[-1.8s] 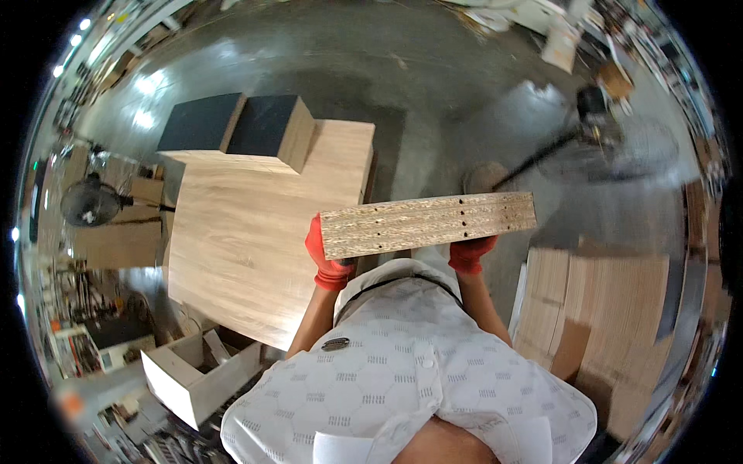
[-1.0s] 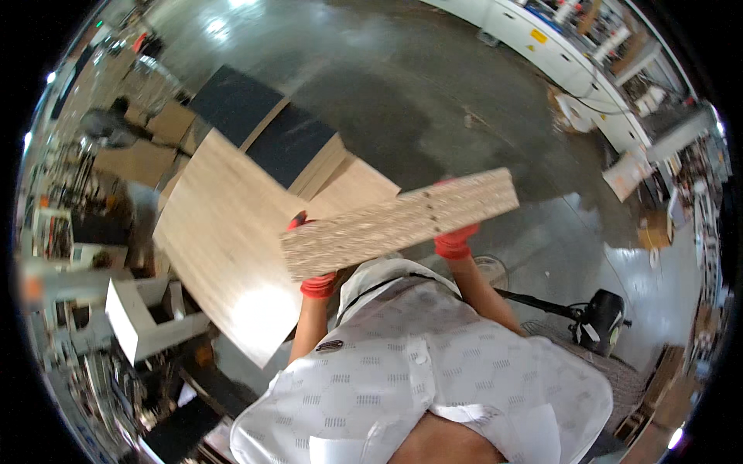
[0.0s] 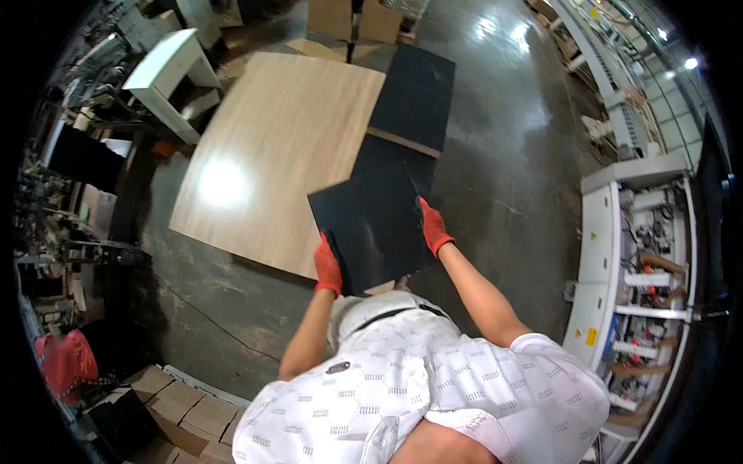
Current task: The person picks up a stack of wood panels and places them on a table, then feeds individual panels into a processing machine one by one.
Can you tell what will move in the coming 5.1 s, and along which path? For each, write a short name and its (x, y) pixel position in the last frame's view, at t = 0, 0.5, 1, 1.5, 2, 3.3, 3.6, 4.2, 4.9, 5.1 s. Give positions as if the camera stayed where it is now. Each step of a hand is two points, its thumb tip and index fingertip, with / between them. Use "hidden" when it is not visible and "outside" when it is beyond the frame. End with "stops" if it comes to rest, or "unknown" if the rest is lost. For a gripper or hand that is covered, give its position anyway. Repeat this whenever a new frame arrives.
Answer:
stack of black chipboard panels: (371, 230) (381, 203) (395, 183) (393, 178) stops
left hand: (325, 234)/(337, 249) (350, 240)/(361, 240) (365, 216)/(372, 218) (365, 213)/(364, 212) (357, 208)/(347, 206) (341, 267)/(317, 257) (338, 310)/(329, 320) (362, 311)/(349, 302) unknown
right hand: (421, 207)/(423, 199) (388, 171)/(393, 176) (408, 248)/(412, 234) (400, 234)/(408, 226) (400, 233)/(409, 227) (382, 219)/(394, 219) (390, 217)/(401, 215) (432, 260)/(431, 264) (391, 290)/(394, 290) (354, 284)/(358, 283)

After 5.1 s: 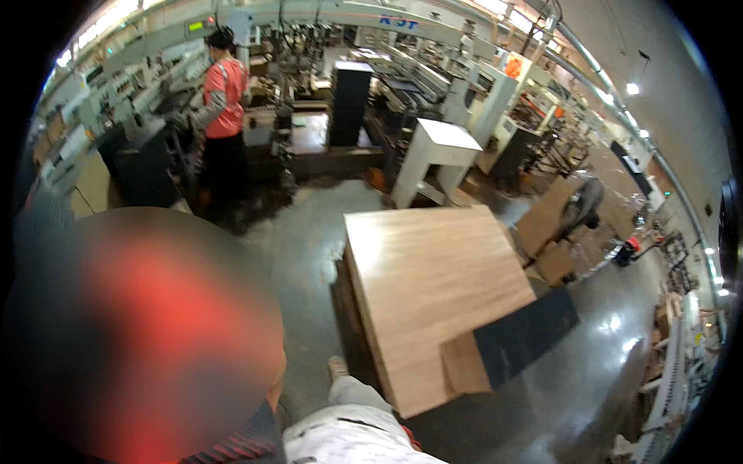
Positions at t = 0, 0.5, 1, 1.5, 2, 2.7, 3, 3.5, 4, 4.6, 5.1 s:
left hand: (293, 266)/(273, 206) (259, 129)/(253, 111) (258, 59)/(256, 49) (301, 55)/(302, 51) (331, 97)/(330, 98) (380, 34)/(386, 41) (385, 32)/(383, 36) (398, 42)/(396, 47) (401, 44)/(400, 50) (387, 37)/(388, 39) (384, 29)/(386, 30)
right hand: (394, 386)/(395, 389) (365, 331)/(368, 331) (365, 253)/(364, 257) (354, 246)/(354, 252) (367, 194)/(370, 198) (382, 65)/(381, 59) (393, 47)/(390, 42) (389, 31)/(392, 27) (393, 28)/(396, 26) (397, 31)/(397, 28) (403, 92)/(402, 96)

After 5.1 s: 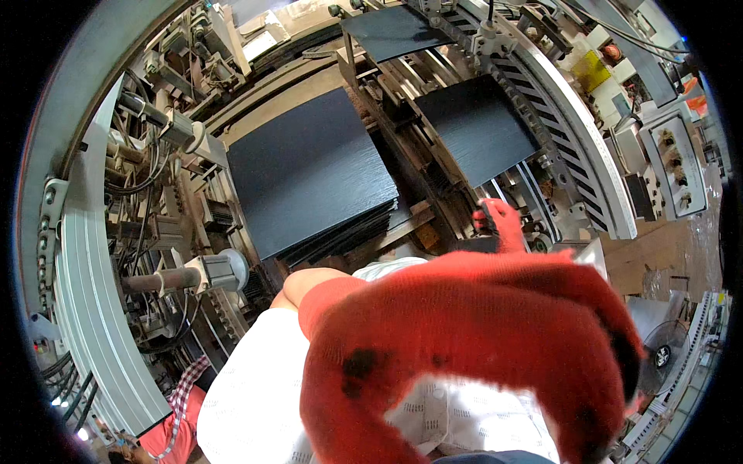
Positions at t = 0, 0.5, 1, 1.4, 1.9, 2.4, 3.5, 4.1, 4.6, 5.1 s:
black square wood panel: (478, 128) (478, 128) (504, 213) (545, 251) (575, 298) (571, 306) (537, 306) (567, 300) (570, 327) (571, 324)
left hand: (503, 403)/(541, 370) (476, 451)/(576, 376) (460, 190)/(456, 177) (503, 258)/(508, 252) (559, 307)/(559, 306) (518, 281)/(531, 272) (497, 269)/(504, 261) (521, 281)/(535, 270) (564, 281)/(558, 288) (566, 291)/(561, 298)
right hand: (488, 201)/(481, 204) (479, 170)/(473, 169) (515, 275)/(510, 271) (522, 325)/(523, 318) (532, 365)/(530, 359) (521, 351)/(522, 346) (515, 340)/(515, 340) (522, 349)/(522, 346) (560, 376)/(563, 368) (562, 383)/(559, 364)

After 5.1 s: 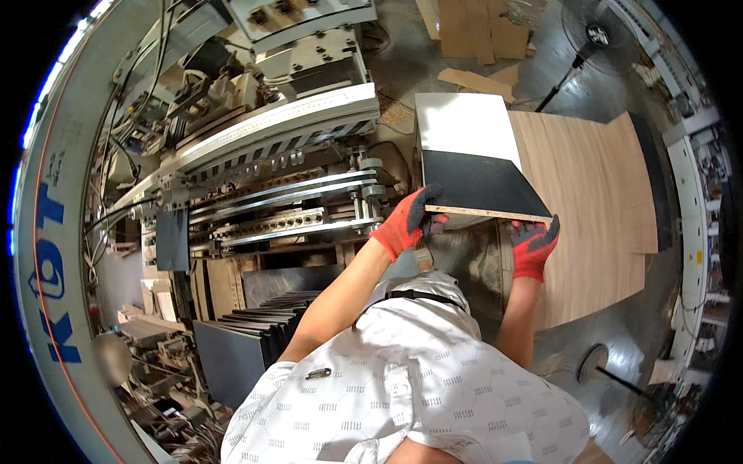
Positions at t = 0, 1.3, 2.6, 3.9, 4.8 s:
black square wood panel: (479, 188) (441, 183) stops
black square wood panel: (229, 362) (229, 362) (263, 230) (252, 214) (250, 217)
left hand: (432, 187)/(440, 193) (258, 408)/(261, 416) (282, 265)/(283, 264) (279, 241)/(287, 245) (277, 241)/(282, 246)
right hand: (555, 214)/(530, 208) (338, 223)/(338, 211) (339, 224)/(343, 215) (299, 235)/(295, 212) (300, 233)/(294, 206)

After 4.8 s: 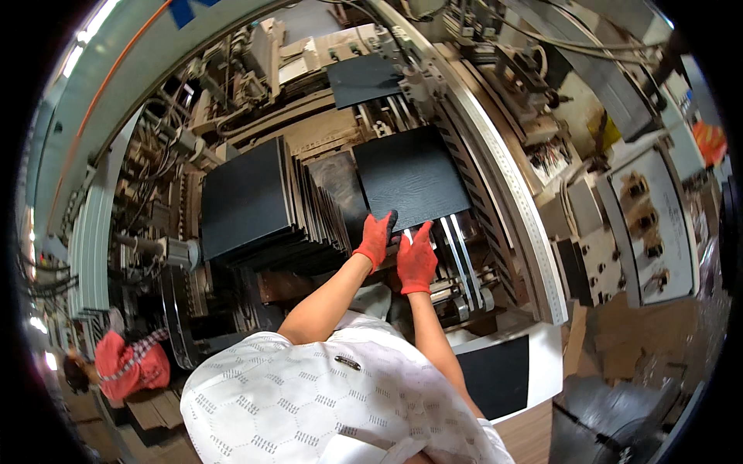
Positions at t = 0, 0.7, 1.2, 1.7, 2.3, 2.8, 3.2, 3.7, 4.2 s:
black square wood panel: (410, 177) (401, 178) (401, 178) (401, 178) (415, 242) (459, 377) (485, 382) (479, 383) (484, 379)
black square wood panel: (244, 198) (244, 198) (244, 198) (261, 239) (289, 228) (392, 219) (416, 205) (417, 180) (420, 175)
left hand: (391, 211)/(386, 214) (300, 251)/(287, 233) (222, 254)/(218, 255) (248, 287)/(241, 272) (255, 263)/(258, 250) (356, 233)/(362, 229) (387, 220)/(381, 214) (388, 193)/(384, 192) (389, 185)/(385, 185)
right hand: (405, 235)/(431, 222) (416, 231)/(441, 215) (421, 228)/(443, 212) (403, 228)/(397, 231) (407, 312)/(417, 287) (419, 427)/(440, 420) (460, 424)/(467, 425) (488, 381)/(500, 383) (407, 273)/(425, 250)

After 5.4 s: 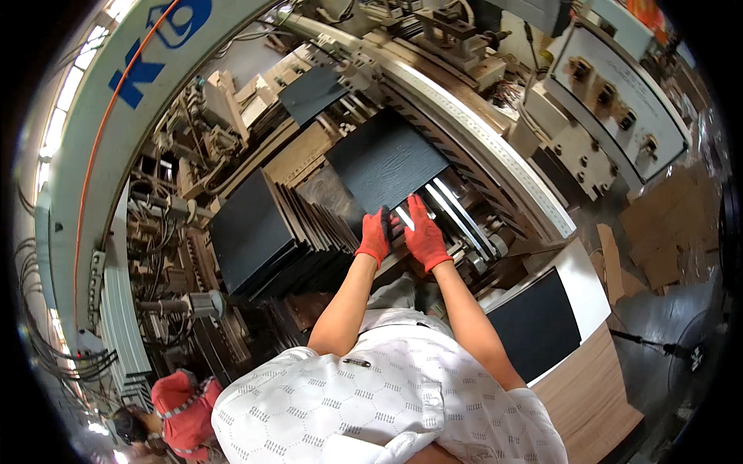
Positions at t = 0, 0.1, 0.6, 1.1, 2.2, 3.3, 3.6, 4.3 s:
black square wood panel: (387, 160) (379, 163) (378, 161) (378, 161) (378, 161) (393, 157) (381, 199) (496, 318)
black square wood panel: (250, 230) (250, 230) (250, 230) (250, 230) (270, 243) (276, 246) (273, 257) (340, 217)
left hand: (384, 205)/(388, 213) (379, 207)/(384, 215) (372, 237)/(364, 228) (251, 281)/(239, 285) (268, 283)/(245, 276) (286, 304)/(280, 294) (268, 302)/(271, 292) (298, 251)/(299, 245)
right hand: (409, 226)/(413, 195) (404, 228)/(407, 197) (416, 221)/(419, 190) (422, 217)/(423, 186) (424, 218)/(420, 197) (408, 200)/(410, 192) (399, 231)/(398, 225) (472, 375)/(486, 360)

